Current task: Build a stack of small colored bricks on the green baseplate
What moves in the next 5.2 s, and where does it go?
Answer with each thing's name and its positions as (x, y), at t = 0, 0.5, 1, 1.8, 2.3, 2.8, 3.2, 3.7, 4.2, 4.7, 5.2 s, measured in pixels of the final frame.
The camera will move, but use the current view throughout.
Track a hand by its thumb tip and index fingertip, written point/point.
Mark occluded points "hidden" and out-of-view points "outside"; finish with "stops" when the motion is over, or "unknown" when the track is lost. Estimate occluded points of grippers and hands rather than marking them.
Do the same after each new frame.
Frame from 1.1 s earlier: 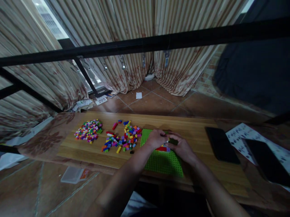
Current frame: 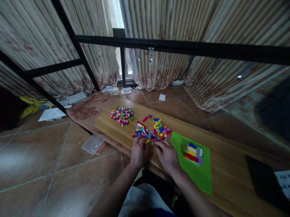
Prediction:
long yellow brick: (147, 141) (150, 141) (182, 159) (204, 151) (202, 153) (200, 152) (204, 151) stops
small orange brick: hidden hidden hidden hidden hidden hidden hidden hidden (165, 138) (159, 137) (173, 151)
left hand: (147, 144)/(149, 140) (150, 143)/(150, 144) (183, 161)/(181, 162) (198, 141)/(198, 141) (204, 150)/(204, 147) (203, 150)/(205, 147) (178, 142)/(180, 141) (158, 141)/(162, 140) (147, 140)/(150, 137) (145, 140)/(147, 134) (153, 145)/(154, 139)
right hand: (158, 148)/(154, 144) (156, 150)/(154, 142) (181, 165)/(181, 155) (206, 155)/(203, 146) (202, 155)/(201, 147) (204, 156)/(203, 147) (212, 173)/(208, 167) (181, 175)/(175, 171) (172, 155)/(168, 153) (159, 139)/(158, 137) (172, 153)/(169, 152)

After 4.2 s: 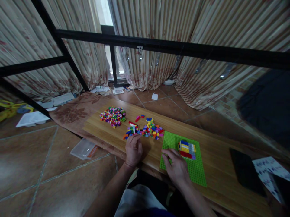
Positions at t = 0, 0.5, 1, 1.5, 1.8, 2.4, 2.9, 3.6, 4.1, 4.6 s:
small orange brick: (157, 138) (151, 137) (165, 150) (185, 165) (191, 166) (192, 150) stops
left hand: (139, 140)/(143, 137) (138, 140)/(139, 135) (146, 145)/(147, 139) (186, 168)/(183, 162) (193, 167)/(188, 162) (183, 145)/(180, 139) (185, 147)/(183, 137) (189, 149)/(182, 138) (189, 149)/(183, 138) (155, 145)/(155, 140)
right hand: (165, 154)/(160, 152) (152, 139)/(151, 137) (165, 152)/(162, 151) (187, 166)/(181, 165) (193, 171)/(189, 165) (194, 154)/(192, 148) (200, 156)/(197, 151) (196, 156)/(192, 154) (199, 159)/(196, 155) (182, 156)/(178, 153)

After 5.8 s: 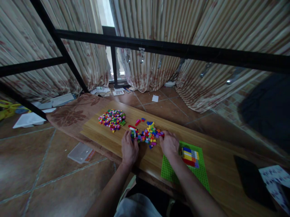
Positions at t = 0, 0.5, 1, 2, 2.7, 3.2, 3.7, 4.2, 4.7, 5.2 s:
red brick: (162, 135) (177, 159) (206, 163) (202, 162) (199, 160) stops
small magenta brick: hidden hidden hidden hidden hidden hidden (154, 145) (161, 149) (188, 173) (152, 153)
left hand: (136, 139)/(132, 131) (139, 141)/(135, 133) (183, 156)/(182, 146) (197, 156)/(193, 145) (196, 156)/(192, 145) (161, 150)/(160, 145) (143, 152)/(146, 150) (144, 151)/(146, 149) (167, 165)/(170, 161) (146, 158)/(147, 153)
right hand: (162, 136)/(162, 134) (177, 163)/(176, 156) (207, 168)/(204, 161) (205, 165)/(201, 160) (200, 160)/(198, 159) (197, 173)/(193, 170) (159, 149)/(154, 146) (164, 152)/(160, 151) (192, 176)/(186, 172) (155, 154)/(153, 154)

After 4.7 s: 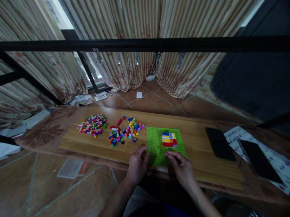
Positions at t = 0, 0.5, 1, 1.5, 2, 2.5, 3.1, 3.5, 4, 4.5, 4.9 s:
small magenta brick: (167, 154) (135, 147) hidden hidden hidden hidden hidden hidden hidden hidden hidden
small blue brick: hidden (134, 141) (133, 140) (170, 152) (176, 144) stops
left hand: (148, 154)/(150, 149) (129, 153)/(130, 148) (129, 150)/(131, 143) (146, 152)/(148, 147) (170, 141)/(172, 134) (169, 141)/(174, 135) (160, 137)/(164, 129) (138, 143)/(140, 139) (134, 146)/(137, 144) (121, 148)/(124, 144) (122, 149)/(126, 147)
right hand: (169, 156)/(165, 154) (137, 147)/(136, 148) (134, 142)/(131, 142) (172, 153)/(169, 151) (179, 146)/(174, 145) (178, 147)/(173, 146) (188, 148)/(184, 142) (176, 140)/(176, 138) (175, 142)/(176, 139) (152, 142)/(150, 138) (132, 134)/(131, 131)

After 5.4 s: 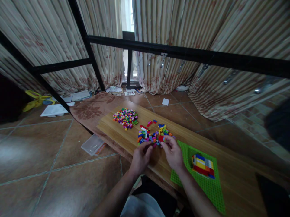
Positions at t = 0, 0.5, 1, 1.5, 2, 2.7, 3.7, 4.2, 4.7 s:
square red brick: (161, 139) (160, 151) (160, 154) (157, 151) (155, 151) hidden hidden hidden hidden
small gray brick: hidden (163, 153) (161, 156) (159, 153) (159, 148) (158, 142) (160, 141) (160, 142) hidden
left hand: (153, 148)/(155, 145) (162, 155)/(164, 153) (161, 157)/(161, 156) (159, 153)/(159, 153) (159, 154)/(159, 155) (159, 149)/(160, 149) (161, 148)/(161, 151) stops
right hand: (162, 142)/(162, 137) (165, 156)/(164, 150) (163, 156)/(161, 153) (161, 153)/(160, 149) (158, 152)/(156, 147) (161, 145)/(157, 145) (159, 145)/(157, 148) (162, 145)/(158, 149) (162, 146)/(158, 149)

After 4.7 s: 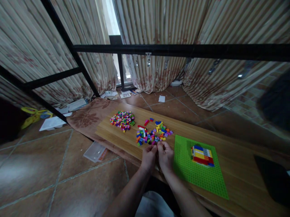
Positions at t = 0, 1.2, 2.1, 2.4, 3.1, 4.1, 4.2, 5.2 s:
square red brick: hidden hidden (153, 137) (157, 143) (158, 143) (156, 144) (156, 144) (150, 145)
left hand: (159, 145)/(158, 149) (157, 143)/(159, 146) (154, 139)/(158, 147) (156, 138)/(158, 148) (159, 140)/(161, 146) (157, 141)/(158, 150) (155, 140)/(157, 150) (153, 146)/(152, 144)
right hand: (160, 143)/(157, 146) (158, 145)/(156, 142) (162, 140)/(158, 139) (160, 142)/(155, 140) (161, 141)/(157, 142) (160, 143)/(156, 142) (160, 142)/(155, 141) (163, 142)/(162, 139)

